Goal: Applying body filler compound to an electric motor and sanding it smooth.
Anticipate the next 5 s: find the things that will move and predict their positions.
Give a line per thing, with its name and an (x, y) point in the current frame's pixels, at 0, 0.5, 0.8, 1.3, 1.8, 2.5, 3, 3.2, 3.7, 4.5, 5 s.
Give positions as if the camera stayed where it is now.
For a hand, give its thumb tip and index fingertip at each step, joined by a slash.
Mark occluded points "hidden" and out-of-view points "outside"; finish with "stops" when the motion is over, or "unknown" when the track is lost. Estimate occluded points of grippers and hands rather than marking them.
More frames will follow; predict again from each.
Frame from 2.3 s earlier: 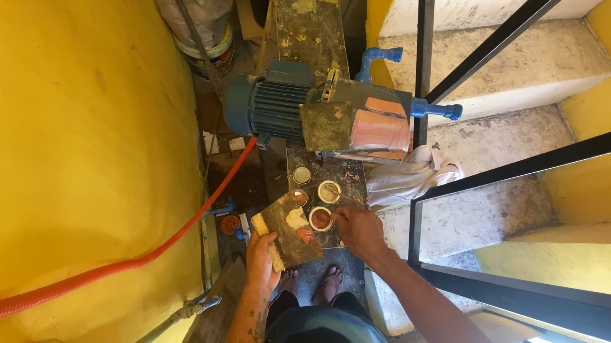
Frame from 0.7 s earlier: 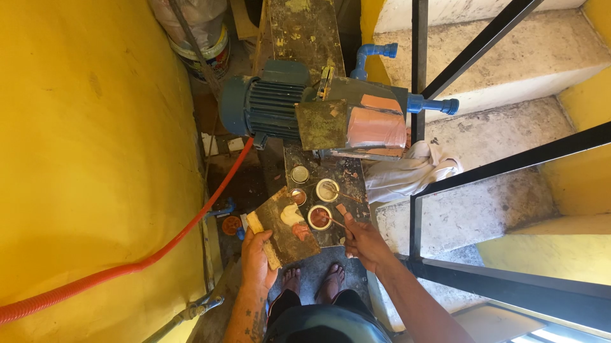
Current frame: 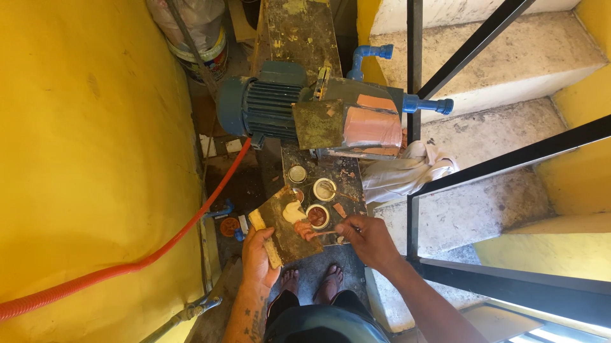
wide putty knife with wooden handle: (287, 228) (288, 230) (288, 230) (282, 228) (276, 227) (270, 239) (287, 214) (284, 199) (283, 173) (362, 218) (356, 216)
flat dark metal scraper blade: (318, 125) (318, 125) (318, 125) (318, 125) (318, 125) (318, 125) (318, 125) (327, 137) (396, 192) (428, 236) (450, 233)
thin scooping stick: (325, 233) (325, 234) (326, 235) (336, 228) (326, 225) hidden hidden hidden hidden hidden hidden
left hand: (270, 229)/(272, 213) (269, 231)/(274, 215) (270, 231)/(277, 215) (265, 232)/(275, 220) (257, 234)/(261, 215) (265, 257)/(248, 226) (278, 230)/(268, 204) (274, 212)/(272, 191) (275, 186)/(275, 161) (364, 235)/(352, 210) (359, 233)/(349, 211)
right hand: (337, 228)/(342, 231) (338, 235)/(346, 231) (344, 239)/(345, 236) (350, 234)/(358, 234) (335, 235)/(333, 232) (410, 227)/(408, 223) (355, 170)/(355, 163) (338, 150)/(343, 150) (416, 192)/(410, 183) (438, 236)/(431, 228) (456, 234)/(448, 222)

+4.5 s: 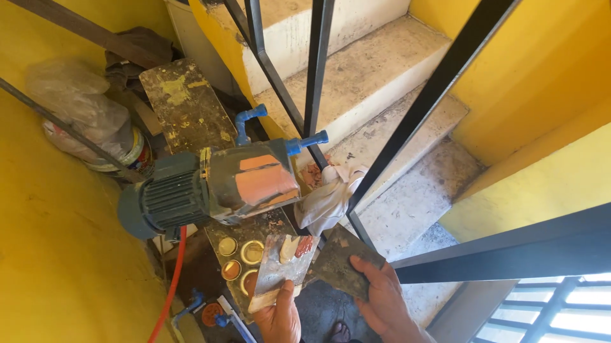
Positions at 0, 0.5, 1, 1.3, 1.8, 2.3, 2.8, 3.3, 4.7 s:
wide putty knife with wooden handle: (283, 270) (277, 269) (256, 253) (252, 252) (250, 254) (278, 266) (304, 261) (313, 258) (312, 285)
flat dark metal scraper blade: (347, 262) (365, 251) (325, 249) (319, 258) (347, 260) (326, 264) (334, 264) (339, 268) (340, 272)
left hand: (290, 285)/(271, 265) (286, 286)/(268, 268) (262, 272)/(244, 251) (257, 269)/(241, 250) (257, 271)/(239, 255) (282, 281)/(277, 260) (296, 281)/(304, 252) (305, 272)/(308, 250) (289, 286)/(296, 266)
right hand: (356, 258)/(352, 250) (371, 250)/(365, 239) (327, 258)/(330, 245) (317, 267)/(317, 253) (353, 256)/(350, 250) (332, 260)/(323, 251) (337, 257)/(330, 244) (341, 261)/(331, 245) (338, 297)/(330, 273)

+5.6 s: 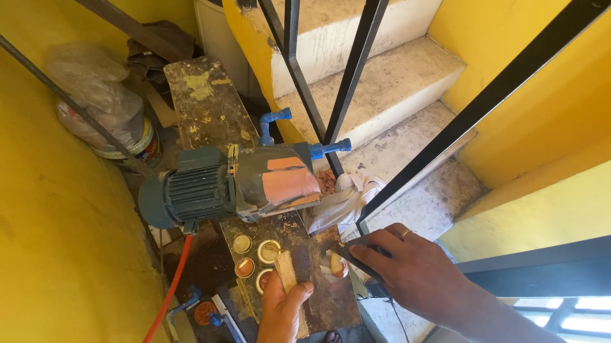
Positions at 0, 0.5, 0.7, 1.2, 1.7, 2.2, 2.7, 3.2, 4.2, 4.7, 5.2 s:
wide putty knife with wooden handle: (318, 281) (309, 280) (308, 282) (301, 280) (302, 284) (299, 287) (299, 292) (295, 284) (306, 301) (312, 311) (280, 278)
flat dark metal scraper blade: (358, 260) (363, 279) (362, 268) (349, 278) (342, 278) (333, 268) (331, 265) (335, 298) (353, 310) (360, 289) (313, 261)
left hand: (306, 288)/(307, 259) (292, 277)/(294, 258) (291, 280)/(294, 258) (286, 282)/(290, 256) (289, 287)/(289, 260) (283, 284)/(287, 260) (284, 287)/(291, 267) (284, 284)/(281, 257) (302, 307)/(293, 277) (302, 314)/(298, 281) (268, 280)/(270, 248)
right hand: (379, 278)/(350, 247) (372, 309)/(345, 280) (377, 293)/(343, 266) (365, 296)/(336, 260) (353, 295)/(330, 274) (346, 301)/(318, 287) (339, 292)/(315, 284) (346, 319)/(321, 289) (368, 337)/(340, 307) (364, 315)/(339, 295) (329, 278)/(312, 251)

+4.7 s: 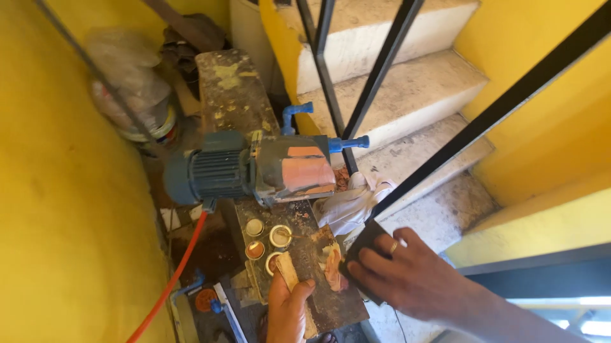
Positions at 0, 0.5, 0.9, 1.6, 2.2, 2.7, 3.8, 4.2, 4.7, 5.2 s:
wide putty knife with wooden handle: (319, 282) (290, 249) (281, 240) (295, 241) (333, 245) (334, 225) (349, 228) (322, 234) (331, 250) (322, 256)
flat dark metal scraper blade: (370, 259) (326, 232) (314, 235) (318, 221) (412, 222) (417, 241) (375, 244) (461, 238) (382, 251) (368, 238)
left hand: (309, 283)/(308, 253) (279, 249)/(283, 220) (271, 239)/(273, 211) (278, 233)/(290, 223) (315, 243)/(317, 221) (337, 242)/(326, 219) (350, 242)/(348, 225) (332, 246)/(339, 233) (316, 244)/(327, 231) (304, 251)/(313, 233)
right hand: (373, 284)/(350, 262) (340, 249)/(326, 222) (331, 256)/(312, 228) (310, 237)/(310, 216) (410, 233)/(409, 212) (431, 243)/(423, 225) (381, 241)/(373, 235) (472, 247)/(452, 236) (404, 281)/(395, 254) (363, 264)/(356, 245)

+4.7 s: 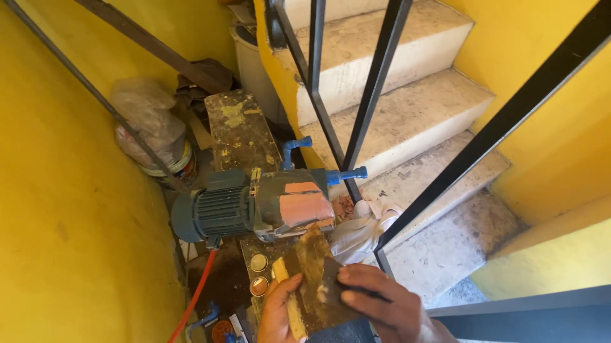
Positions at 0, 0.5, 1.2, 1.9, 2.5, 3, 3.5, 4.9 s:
wide putty knife with wooden handle: (311, 282) (302, 289) (276, 279) (276, 286) (280, 289) (282, 288) (277, 281) (275, 283)
flat dark metal scraper blade: (344, 286) (338, 270) (319, 252) (305, 258) (311, 258) (311, 248) (308, 256) (301, 267)
left hand: (295, 277)/(308, 262) (284, 284)/(295, 264) (259, 277)/(262, 263) (262, 284)/(267, 264) (265, 283)/(269, 268) (266, 283)/(270, 267) (264, 284)/(264, 258) (265, 284)/(267, 263)
right hand: (368, 315)/(353, 289) (335, 297)/(325, 278) (335, 279)/(301, 254) (314, 295)/(288, 268) (316, 294)/(289, 272) (313, 286)/(287, 265) (315, 293)/(286, 265) (314, 298)/(285, 276)

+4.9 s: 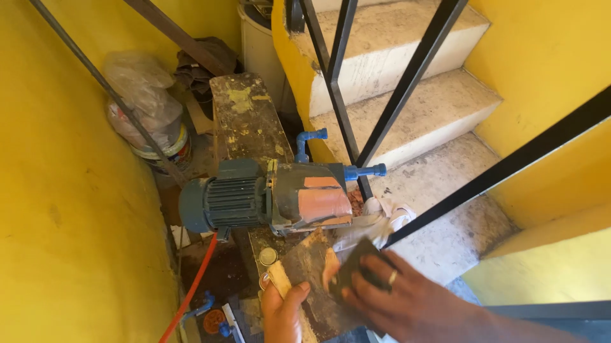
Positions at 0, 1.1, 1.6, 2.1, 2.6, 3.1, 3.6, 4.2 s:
flat dark metal scraper blade: (363, 274) (367, 272) (367, 276) (369, 282) (374, 262) (379, 258) (373, 255) (374, 262)
right hand: (377, 308)/(348, 284) (373, 309)/(347, 280) (382, 300)/(353, 267) (385, 307)/(354, 278) (383, 304)/(356, 277) (388, 293)/(361, 264) (383, 308)/(356, 278) (385, 289)/(358, 265)

